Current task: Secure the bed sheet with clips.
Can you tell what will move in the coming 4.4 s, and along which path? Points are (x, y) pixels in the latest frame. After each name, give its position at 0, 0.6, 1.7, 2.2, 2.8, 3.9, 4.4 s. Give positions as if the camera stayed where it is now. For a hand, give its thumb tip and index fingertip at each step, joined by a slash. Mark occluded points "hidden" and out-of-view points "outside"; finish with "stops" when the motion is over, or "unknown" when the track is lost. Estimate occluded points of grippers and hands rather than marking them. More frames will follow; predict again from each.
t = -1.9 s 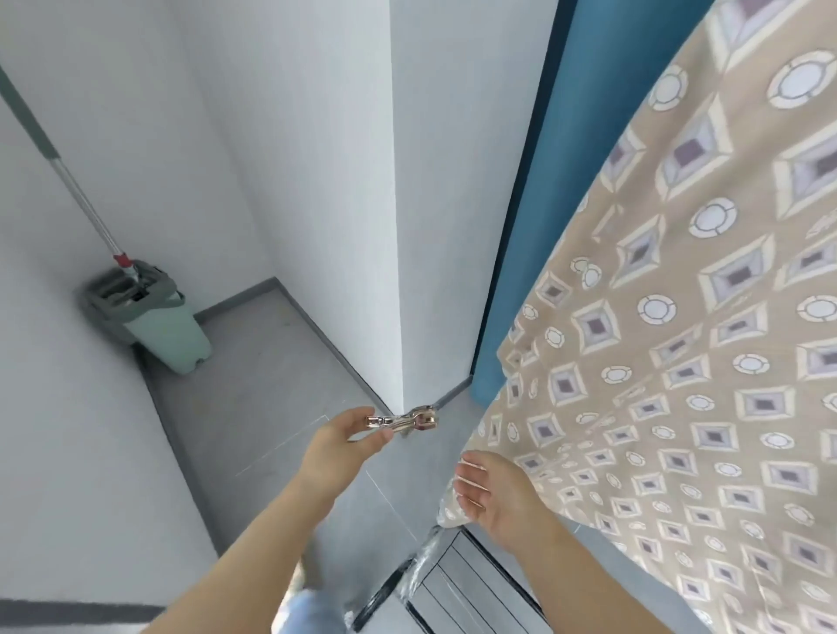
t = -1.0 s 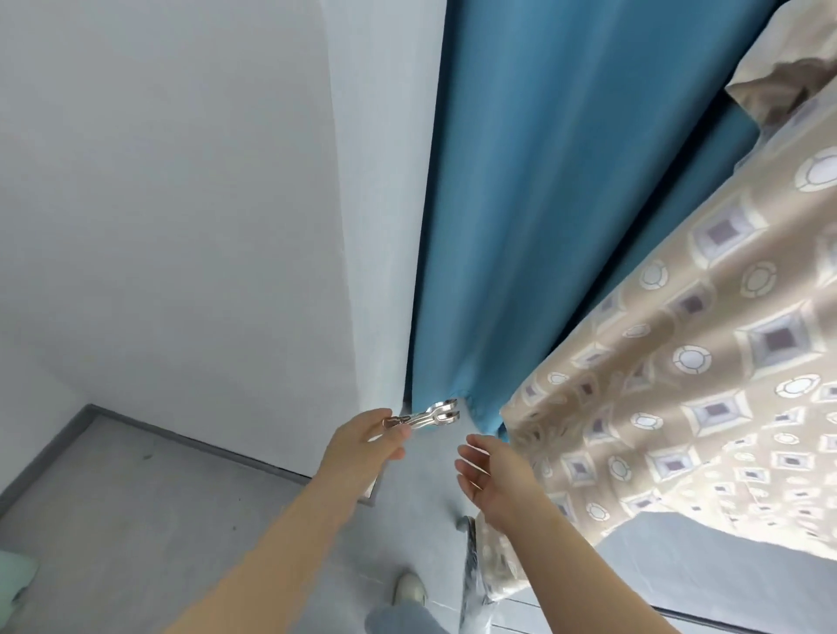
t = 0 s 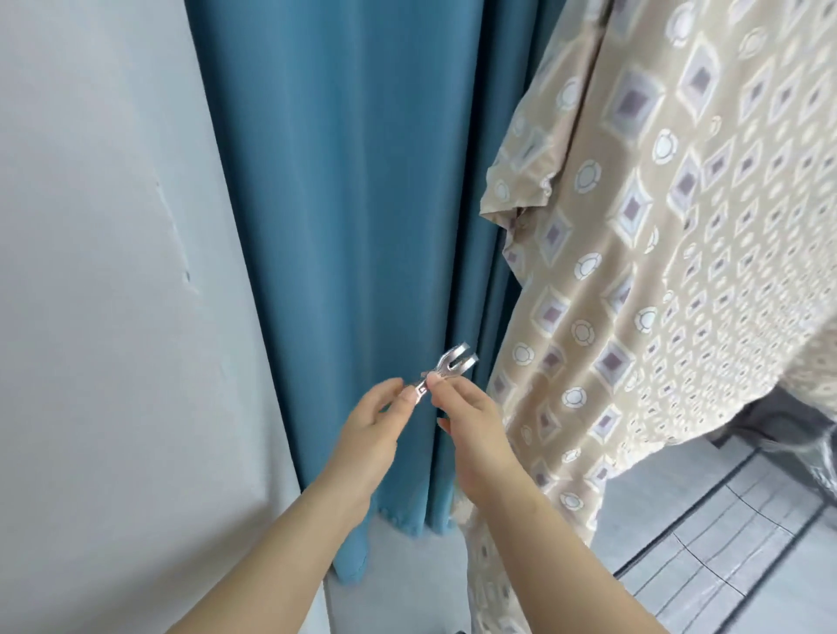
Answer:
silver metal clip: (445, 369) (572, 282) (683, 142) (759, 18) outside outside outside
beige patterned bed sheet: (660, 248) (660, 248) (824, 102) outside outside outside outside
left hand: (411, 383)/(408, 369) (465, 257)/(475, 255) (451, 27)/(367, 4) outside outside outside outside
right hand: (424, 376)/(416, 386) (545, 290)/(548, 287) (656, 142)/(670, 144) (728, 19)/(748, 29) outside outside outside

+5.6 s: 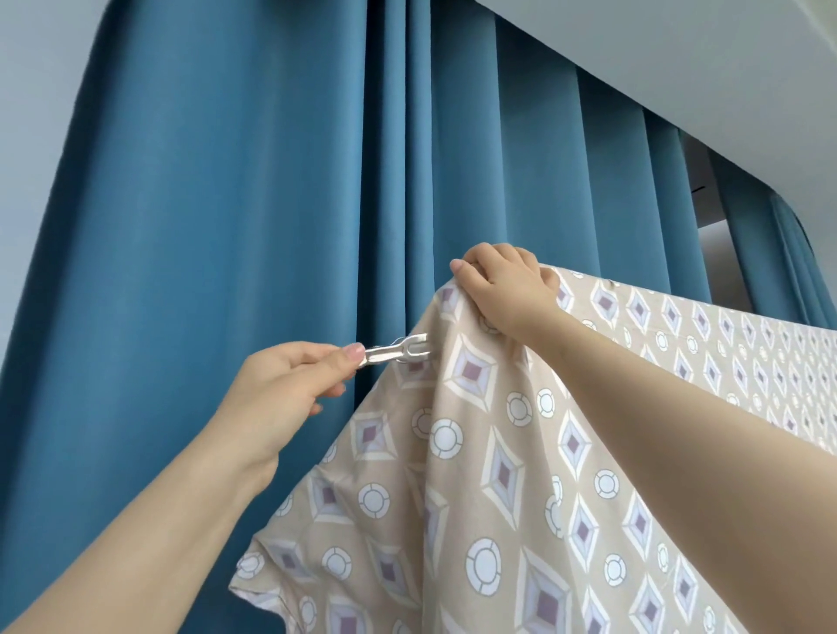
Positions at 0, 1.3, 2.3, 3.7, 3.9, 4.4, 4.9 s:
silver metal clip: (394, 350) (437, 326) (440, 318) (436, 338) hidden hidden hidden
beige patterned bed sheet: (582, 464) (593, 458) (615, 459) (741, 614) outside outside outside
left hand: (365, 339)/(365, 350) (402, 313)/(397, 328) (416, 308)/(420, 319) outside outside outside unknown
right hand: (457, 255)/(456, 267) (473, 241)/(462, 272) (477, 245)/(457, 259) outside outside unknown

